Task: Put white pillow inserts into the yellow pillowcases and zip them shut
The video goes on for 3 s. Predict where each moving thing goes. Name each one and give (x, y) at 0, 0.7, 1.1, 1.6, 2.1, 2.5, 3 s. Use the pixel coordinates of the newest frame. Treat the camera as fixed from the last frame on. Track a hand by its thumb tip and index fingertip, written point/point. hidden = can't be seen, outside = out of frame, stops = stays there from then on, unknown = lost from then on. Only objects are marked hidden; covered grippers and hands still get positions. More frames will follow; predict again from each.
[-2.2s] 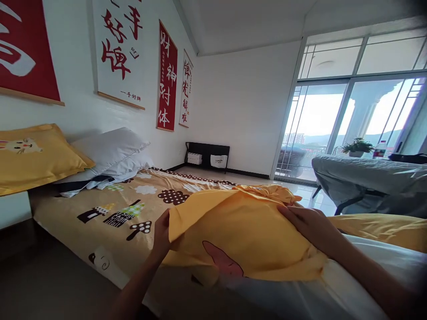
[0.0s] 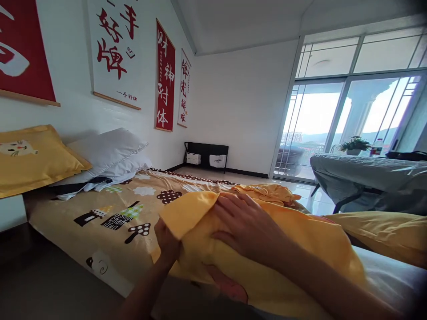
yellow pillowcase with pink print: (240, 258) (240, 223) (235, 210) (225, 197) (218, 196) (220, 202) (225, 211)
white pillow insert: (387, 280) (319, 271) (308, 266) (316, 260) (318, 262) (320, 264) (323, 274)
right hand: (212, 232)/(216, 220) (226, 192)/(222, 192) (249, 198)/(247, 181) (275, 210)/(272, 202) unknown

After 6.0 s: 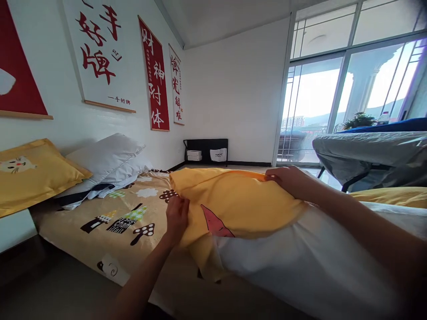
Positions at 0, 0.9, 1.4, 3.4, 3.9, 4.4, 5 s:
yellow pillowcase with pink print: (234, 204) (224, 191) (218, 203) (216, 218) (225, 217) (220, 209) (221, 214)
white pillow insert: (310, 262) (322, 237) (319, 233) (290, 252) (293, 246) (296, 245) (298, 244)
left hand: (186, 200)/(185, 200) (182, 210)/(183, 211) (191, 195)/(191, 196) (163, 202)/(164, 201) (200, 218)/(204, 214) (214, 233)/(216, 228) (210, 238)/(212, 243)
right hand: (271, 176)/(268, 182) (216, 216)/(217, 217) (219, 237)/(225, 236) (211, 180)/(214, 186) (208, 182)/(214, 186) stops

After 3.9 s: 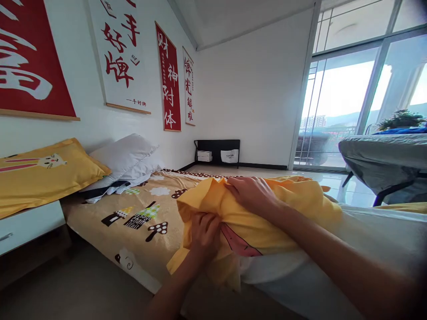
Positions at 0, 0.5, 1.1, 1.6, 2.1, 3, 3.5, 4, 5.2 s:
yellow pillowcase with pink print: (244, 222) (238, 213) (240, 218) (239, 213) (240, 219) (232, 211) (221, 198) (221, 192) (220, 208)
white pillow insert: (327, 262) (330, 260) (332, 260) (331, 257) (335, 262) (340, 267) (345, 265) (344, 262) (333, 243)
left hand: (217, 221)/(221, 217) (233, 238)/(235, 232) (228, 242)/(231, 248) (230, 238)/(229, 248) (205, 197)/(198, 189) (182, 179)/(181, 183) (188, 159)/(185, 157) (192, 163)/(189, 162) (258, 259)/(245, 249)
right hand: (226, 184)/(231, 189) (228, 186)/(232, 187) (228, 187)/(232, 187) (241, 183)/(240, 185) (243, 192)/(240, 185) (250, 188)/(251, 183) (284, 181)/(289, 189) (301, 215)/(306, 183) (278, 237)/(263, 226)

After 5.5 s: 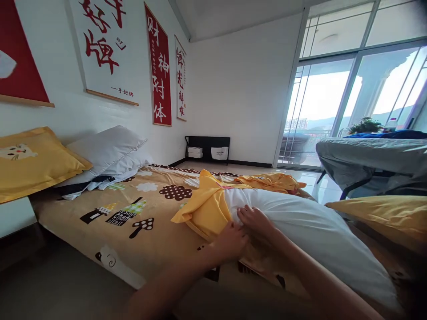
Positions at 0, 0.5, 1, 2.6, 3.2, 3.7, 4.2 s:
yellow pillowcase with pink print: (207, 209) (204, 211) (203, 211) (205, 209) (205, 194) (196, 206) (197, 216)
white pillow insert: (304, 231) (291, 237) (299, 240) hidden (275, 219) (270, 227) (279, 231)
left hand: (245, 243)/(243, 241) (244, 247)/(244, 245) (248, 257)/(249, 255) (228, 230)/(228, 242) (221, 206)/(218, 217) (213, 236)/(214, 240) (175, 211)/(170, 220)
right hand: (244, 214)/(240, 216) (250, 236)/(237, 223) (257, 228)/(245, 222) unknown

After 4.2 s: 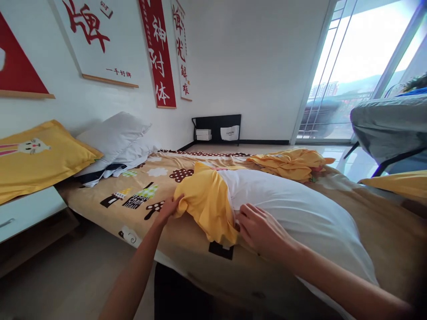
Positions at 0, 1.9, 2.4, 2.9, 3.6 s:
yellow pillowcase with pink print: (207, 200) (220, 217) (228, 230) (223, 238) (222, 239)
right hand: (242, 222)/(240, 225) (271, 225)/(280, 236) (293, 250)/(315, 258) (286, 251)/(304, 261) (270, 236)/(288, 252)

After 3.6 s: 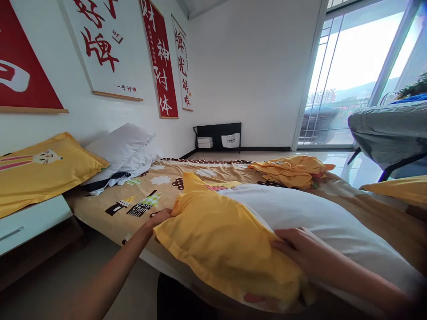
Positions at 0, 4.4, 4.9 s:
yellow pillowcase with pink print: (223, 244) (204, 176) (202, 172)
white pillow insert: (314, 227) (315, 213) (327, 214)
right hand: (270, 240)/(287, 256) (272, 160)/(267, 164) (296, 157)/(300, 158)

